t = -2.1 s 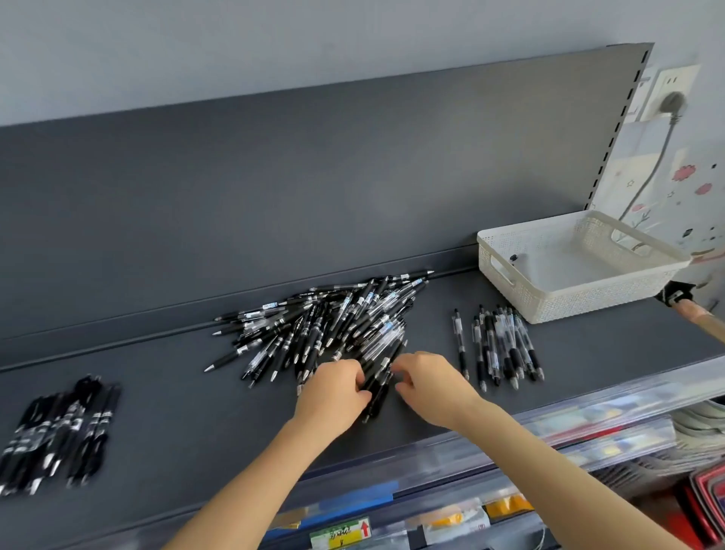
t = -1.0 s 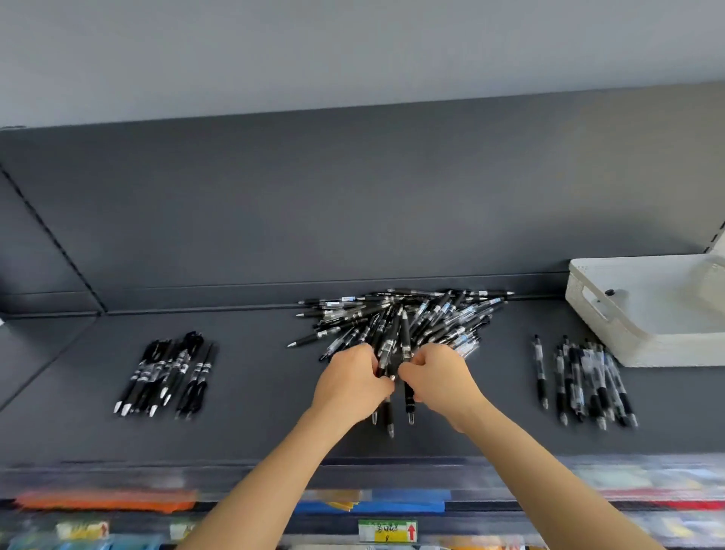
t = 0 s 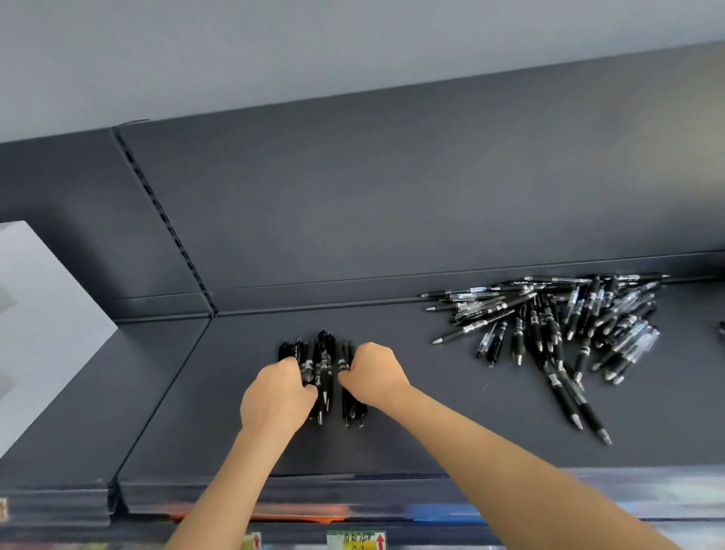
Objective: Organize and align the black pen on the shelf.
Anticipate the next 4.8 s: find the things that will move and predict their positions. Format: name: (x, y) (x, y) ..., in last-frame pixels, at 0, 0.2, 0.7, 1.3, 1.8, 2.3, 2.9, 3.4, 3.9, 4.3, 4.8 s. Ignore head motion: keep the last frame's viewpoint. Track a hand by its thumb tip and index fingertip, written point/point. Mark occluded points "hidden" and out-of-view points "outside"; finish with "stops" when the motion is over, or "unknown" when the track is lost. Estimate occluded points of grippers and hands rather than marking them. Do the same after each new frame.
black pen with silver bands: (308, 374) (322, 380) hidden hidden hidden hidden hidden hidden hidden hidden hidden
black pen with silver bands: (562, 394) (562, 394) (562, 394) (546, 389) (538, 384) (441, 347) (331, 371) (342, 375) (342, 375) hidden hidden
clear pen with black grip: (585, 406) (585, 406) (585, 406) (600, 402) (593, 383) (492, 355) (404, 360) (504, 341) outside outside hidden
left hand: (302, 380)/(297, 379) (319, 360)/(312, 363) (505, 376)/(503, 380) (547, 407)/(538, 415) (537, 395)/(530, 401) (442, 366)/(431, 380) (327, 372)/(322, 385) (459, 339)/(440, 329) (641, 346)/(619, 333) (653, 350)/(635, 344) (634, 352)/(618, 342)
right hand: (351, 375)/(364, 375) (361, 366)/(380, 377) (587, 395)/(598, 403) (632, 429)/(665, 427) (624, 421)/(635, 422) (509, 382)/(509, 387) (420, 380)/(420, 385) (520, 365)/(518, 368) outside outside outside

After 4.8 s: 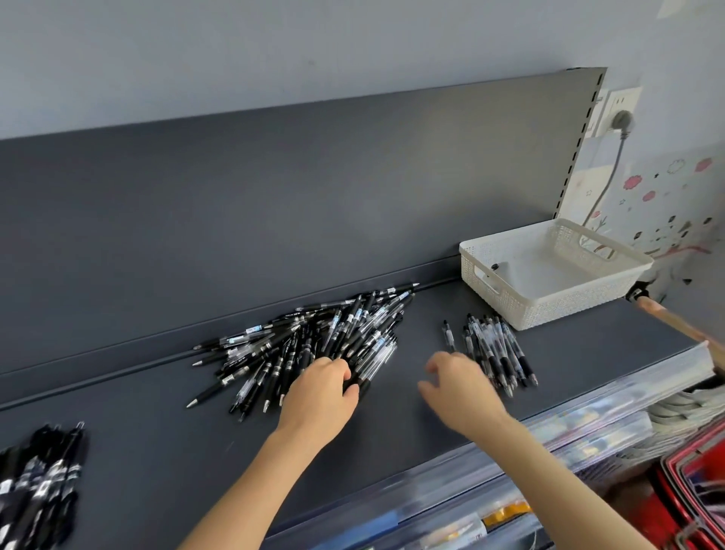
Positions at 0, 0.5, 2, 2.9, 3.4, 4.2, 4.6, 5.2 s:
clear pens with black grips: (372, 363) (365, 362) (458, 340) (457, 351) hidden hidden hidden hidden
clear pens with black grips: (377, 365) (384, 363) (501, 332) (499, 347) hidden hidden hidden hidden
clear pen with black grip: hidden hidden hidden hidden hidden (353, 323) (344, 327) (219, 371)
black pen with silver bands: hidden hidden hidden hidden hidden (366, 340) (360, 335) (257, 348)
left hand: (354, 374)/(350, 365) (333, 376)/(354, 372) (457, 363)/(449, 370) (459, 351)/(448, 348) (351, 343)/(352, 343) (350, 343)/(347, 347) (338, 347)/(335, 355) (215, 389)/(216, 387)
right hand: (423, 377)/(430, 371) (368, 368)/(393, 384) (512, 352)/(529, 347) (498, 340)/(517, 341) (406, 350)/(410, 341) (372, 348)/(377, 349) (357, 343)/(358, 341) (258, 359)/(263, 358)

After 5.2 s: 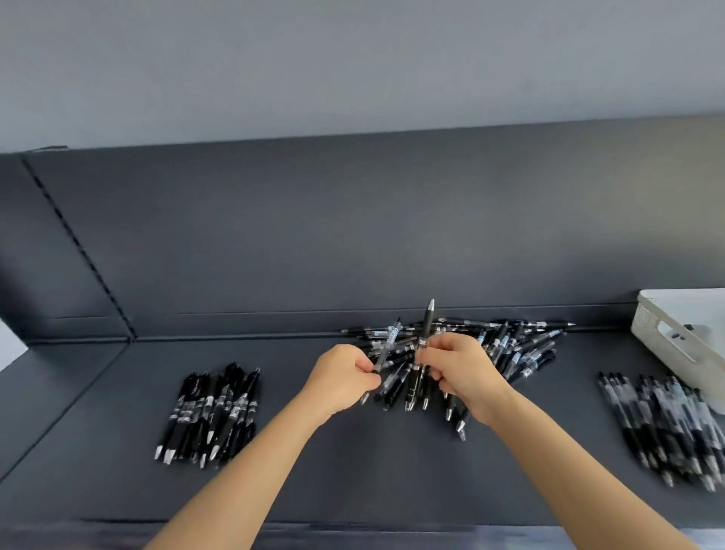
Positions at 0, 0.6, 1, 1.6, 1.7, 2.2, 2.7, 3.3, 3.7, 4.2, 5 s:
clear pen with black grip: (382, 359) (498, 377) (620, 404) (643, 417) (634, 420) hidden hidden hidden hidden hidden hidden
black pen with silver bands: (421, 349) (546, 378) (700, 386) outside outside (458, 378) (276, 386) (221, 410) hidden hidden hidden
black pen with silver bands: hidden hidden hidden hidden hidden hidden hidden hidden hidden (427, 375) (443, 370)
left hand: (377, 376)/(376, 374) (490, 397)/(489, 396) (614, 424)/(607, 423) (639, 417)/(633, 425) (618, 406)/(608, 408) (389, 380)/(385, 374) (209, 394)/(210, 388) (175, 392)/(178, 385) (249, 372)/(251, 365) (371, 361)/(373, 357) (372, 372)/(370, 381)
right hand: (420, 359)/(427, 360) (544, 380)/(551, 387) (697, 396)/(692, 399) outside (723, 386)/(708, 379) (456, 379)/(439, 364) (266, 387)/(266, 382) (241, 392)/(228, 391) (298, 386)/(289, 382) (455, 381)/(450, 391) (454, 396)/(466, 398)

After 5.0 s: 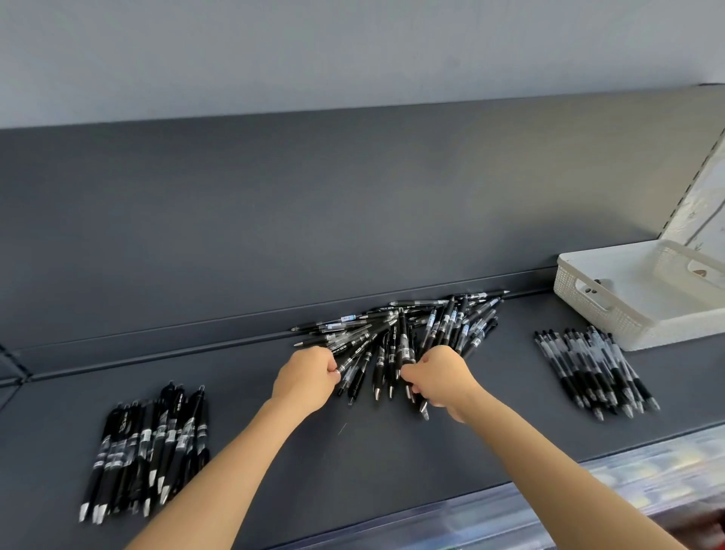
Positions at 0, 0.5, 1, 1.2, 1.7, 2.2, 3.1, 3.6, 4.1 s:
black pen with silver bands: (349, 359) (297, 363) (147, 422) (131, 435) hidden hidden hidden hidden hidden
black pen with silver bands: (404, 354) (321, 361) (183, 424) (163, 445) (171, 444) hidden hidden hidden hidden
black pen with silver bands: hidden hidden hidden hidden hidden hidden (383, 357) (381, 368) (356, 358)
black pen with silver bands: hidden hidden hidden hidden hidden hidden (414, 351) (414, 351) (396, 352)
left hand: (332, 367)/(331, 377) (291, 374)/(290, 376) (129, 446)/(120, 456) (114, 457)/(95, 469) (146, 423)/(138, 428) (295, 382)/(291, 387) (375, 371)/(371, 372) (374, 374)/(375, 374) (349, 370)/(353, 368)
right hand: (417, 377)/(429, 377) (333, 390)/(335, 401) (201, 446)/(207, 455) (179, 451)/(178, 462) (188, 430)/(201, 441) (344, 393)/(352, 404) (411, 382)/(439, 378) (416, 370)/(439, 377) (398, 367)/(415, 364)

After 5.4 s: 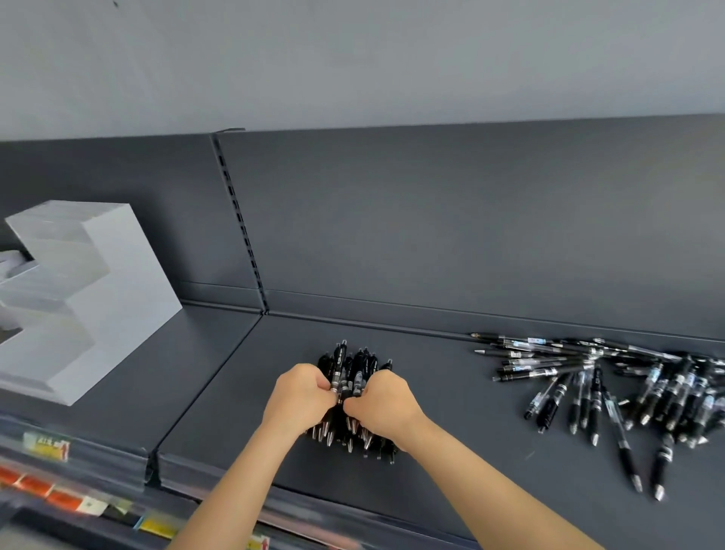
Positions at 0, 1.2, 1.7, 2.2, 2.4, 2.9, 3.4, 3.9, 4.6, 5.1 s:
clear pen with black grip: (544, 395) (544, 395) (551, 392) (541, 378) (547, 376) (620, 390) outside outside outside hidden
clear pen with black grip: (621, 437) hidden (649, 436) (659, 417) (650, 411) (702, 429) outside outside outside hidden
left hand: (328, 396)/(329, 400) (502, 378)/(500, 375) (522, 398)/(527, 402) (520, 375)/(518, 375) (528, 352)/(538, 357) (590, 360)/(591, 365) outside outside outside outside
right hand: (355, 405)/(374, 404) (573, 413)/(576, 428) (619, 442)/(656, 465) (651, 445)/(668, 460) (645, 441)/(656, 465) (682, 450)/(677, 467) outside outside outside outside

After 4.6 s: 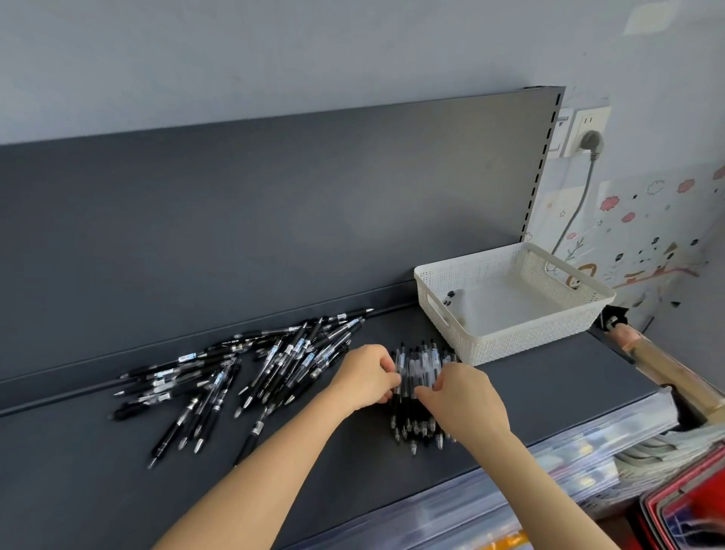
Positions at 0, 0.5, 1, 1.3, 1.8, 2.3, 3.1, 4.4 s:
pair of black pens: (172, 429) (172, 429) (172, 429) (172, 429) (138, 438) (126, 467) (110, 482) outside
black pen with silver bands: (215, 408) (215, 408) (215, 408) (215, 408) (213, 403) (207, 398) (173, 422) outside
clear pen with black grip: hidden hidden hidden hidden (141, 410) (135, 445) (153, 455) (153, 455)
left hand: (393, 373)/(393, 373) (340, 370)/(340, 369) (180, 407)/(183, 408) (172, 425)/(169, 419) (112, 464)/(112, 454) (67, 463)/(105, 453) (116, 475)/(94, 490) outside
right hand: (424, 382)/(443, 393) (382, 376)/(387, 386) (252, 408)/(257, 417) (211, 414)/(213, 421) (209, 426)/(207, 430) (207, 420)/(210, 429) (184, 450)/(191, 445) (25, 520)/(14, 523)

